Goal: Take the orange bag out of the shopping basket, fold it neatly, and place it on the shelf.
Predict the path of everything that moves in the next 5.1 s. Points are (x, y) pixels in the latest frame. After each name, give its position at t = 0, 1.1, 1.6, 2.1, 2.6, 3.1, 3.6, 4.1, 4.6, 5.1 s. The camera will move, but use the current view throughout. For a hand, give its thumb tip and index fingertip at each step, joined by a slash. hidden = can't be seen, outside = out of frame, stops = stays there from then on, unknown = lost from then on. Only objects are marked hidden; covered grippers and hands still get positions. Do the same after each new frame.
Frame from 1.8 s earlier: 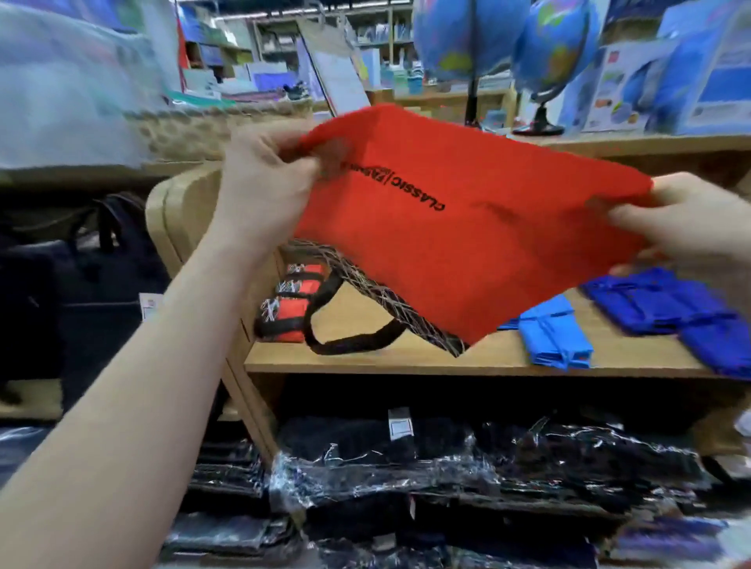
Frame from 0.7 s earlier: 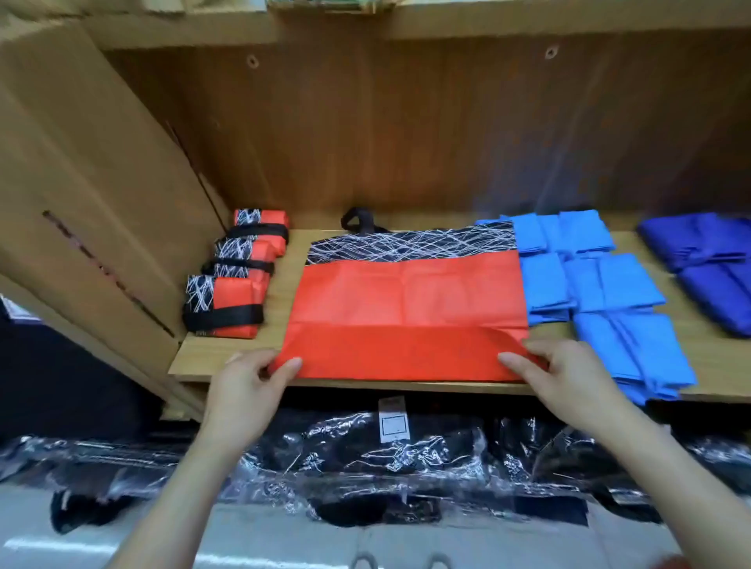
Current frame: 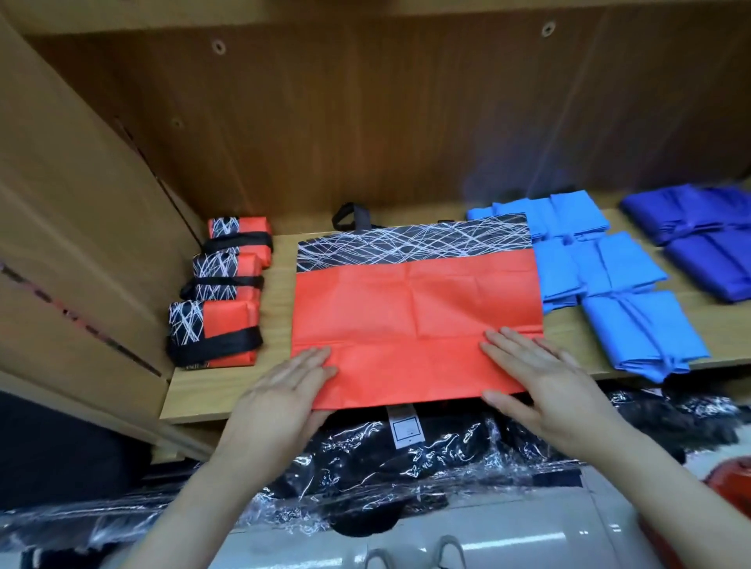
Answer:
orange tote bag with black handles: (417, 314) (418, 332) (417, 340) (422, 346) (420, 362) (416, 365) (409, 349) (414, 332) (426, 315) (423, 334)
left hand: (334, 427)/(333, 374) (321, 353)/(295, 366) (323, 378)/(337, 356) (313, 398)/(330, 371) (320, 372)/(293, 372) (354, 426)/(356, 374) (327, 418)/(369, 359) (381, 394)/(365, 316) (411, 334)/(390, 312) (416, 354)/(394, 309)
right hand: (487, 390)/(477, 343) (508, 334)/(535, 309) (497, 359)/(489, 338) (523, 375)/(518, 364) (503, 345)/(536, 315) (499, 350)/(524, 303) (430, 385)/(417, 333) (433, 376)/(420, 374) (430, 335)/(437, 329) (429, 332)/(436, 297)

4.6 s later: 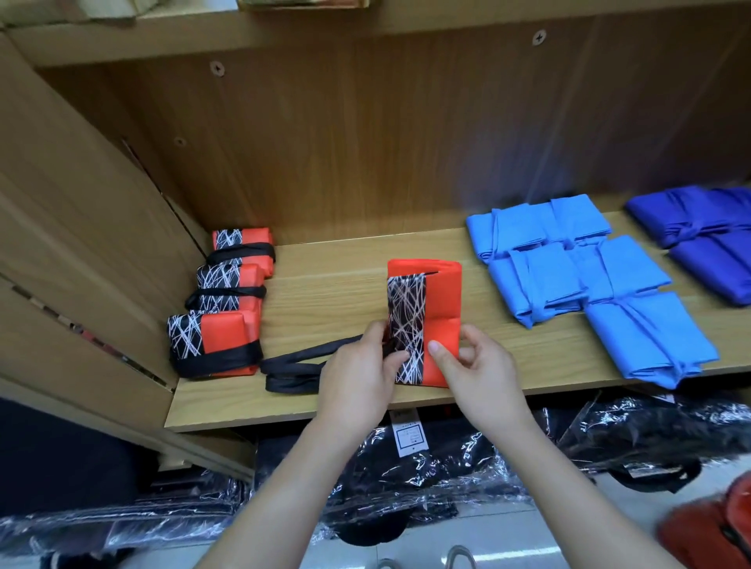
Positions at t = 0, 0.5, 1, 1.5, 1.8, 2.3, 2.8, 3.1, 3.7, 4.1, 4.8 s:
orange tote bag with black handles: (424, 323) (420, 342) (417, 342) (422, 351) (423, 334) (427, 337) (450, 357) (460, 367) (510, 322) (509, 312) (501, 318)
left hand: (408, 342)/(387, 320) (414, 362)/(392, 317) (412, 437)/(418, 375) (404, 413)/(423, 358) (423, 347)/(395, 329) (444, 351)/(401, 295) (447, 326)/(438, 300) (453, 325)/(448, 314) (434, 380)/(422, 336) (324, 303)/(312, 269) (441, 440)/(430, 354)
right hand: (427, 343)/(435, 337) (427, 340)/(434, 305) (419, 338)/(439, 279) (411, 333)/(406, 298) (420, 288)/(398, 305) (453, 280)/(440, 301) (445, 294)/(432, 297) (443, 336)/(448, 357) (483, 325)/(498, 305) (485, 320)/(502, 294) (476, 325)/(481, 295)

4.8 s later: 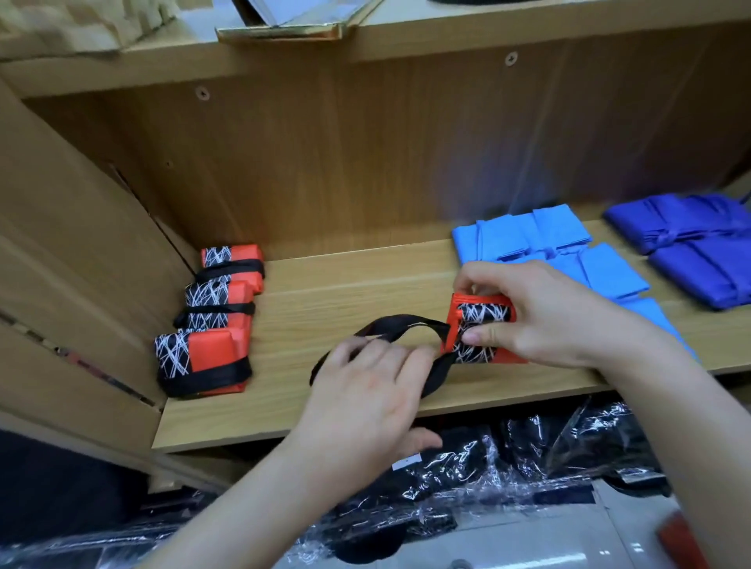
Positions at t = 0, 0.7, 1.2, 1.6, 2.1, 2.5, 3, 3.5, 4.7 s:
orange tote bag with black handles: (482, 328) (478, 334) (443, 371) (473, 387) (489, 390) (497, 398) (471, 397) (476, 404) (449, 347)
left hand: (428, 452)/(415, 366) (384, 336)/(407, 252) (401, 276)/(421, 279) (326, 354)/(364, 318) (357, 456)/(348, 449) unknown
right hand: (458, 336)/(462, 307) (453, 332)/(456, 306) (422, 372)/(379, 309) (427, 360)/(431, 363) (423, 344)/(449, 366) (442, 382)/(439, 380) (424, 396)/(380, 335) (418, 384)/(403, 356) (447, 315)/(465, 301)

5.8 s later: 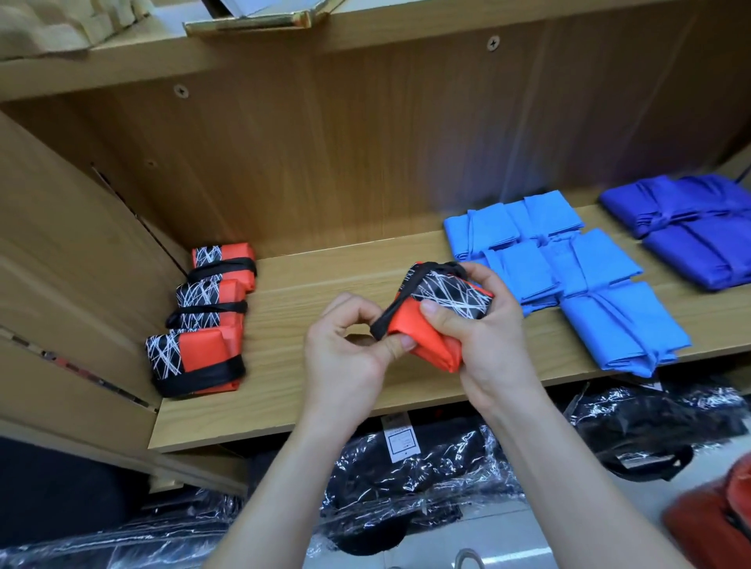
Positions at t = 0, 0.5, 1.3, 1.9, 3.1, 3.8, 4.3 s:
orange tote bag with black handles: (434, 313) (436, 288) (418, 307) (398, 339) (358, 323) (284, 259) (280, 259)
left hand: (418, 340)/(390, 337) (431, 337)/(429, 330) (435, 368)/(418, 360) (400, 306)/(397, 302) (346, 366)/(348, 339) (276, 270)/(288, 249) (276, 262)/(285, 250)
right hand: (416, 307)/(449, 267) (421, 282)/(456, 244) (462, 253)/(447, 279) (409, 283)/(403, 270) (362, 350)/(350, 301) (299, 282)/(292, 258) (368, 284)/(353, 267)

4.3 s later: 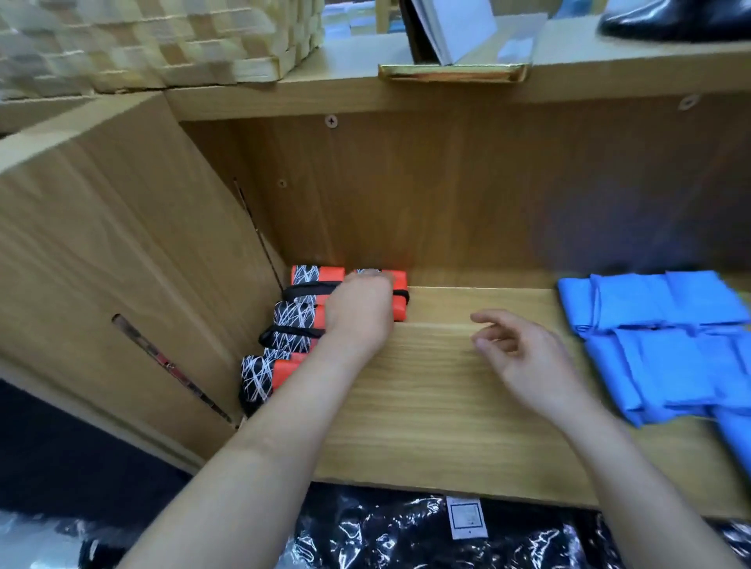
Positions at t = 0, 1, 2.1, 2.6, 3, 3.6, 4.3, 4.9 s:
left hand: (378, 298)/(388, 285) outside outside outside outside outside unknown

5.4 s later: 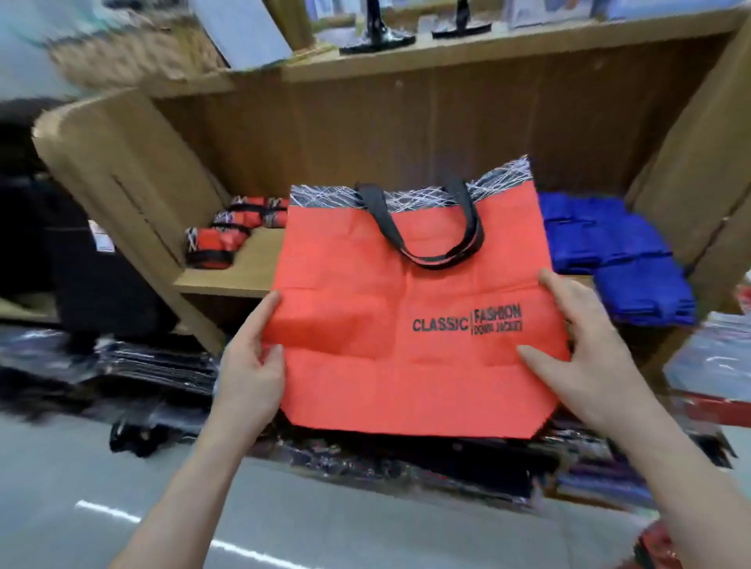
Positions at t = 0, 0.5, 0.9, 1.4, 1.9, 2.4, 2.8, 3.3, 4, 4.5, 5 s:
orange tote bag with black handles: (413, 305) (312, 235) (316, 246) (306, 243) (311, 252) (311, 254) (306, 267) (306, 248) (306, 267) (296, 267) (297, 269)
left hand: (279, 349)/(282, 292) (229, 274)/(235, 244) (260, 293)/(273, 263) (250, 266)/(244, 274) (250, 279)/(258, 268) (248, 292)/(261, 274) (298, 239)/(306, 224) (268, 258)/(289, 241) (254, 265)/(251, 254) (252, 301)/(260, 264) (241, 269)/(235, 264)
right hand: (516, 351)/(529, 275) (376, 259)/(376, 238) (367, 269)/(369, 244) (350, 276)/(354, 284) (349, 277)/(354, 265) (342, 312)/(350, 282) (365, 302)/(347, 297) (349, 272)/(342, 264) (351, 270)/(366, 253) (322, 300)/(348, 285) (363, 267)/(365, 270)

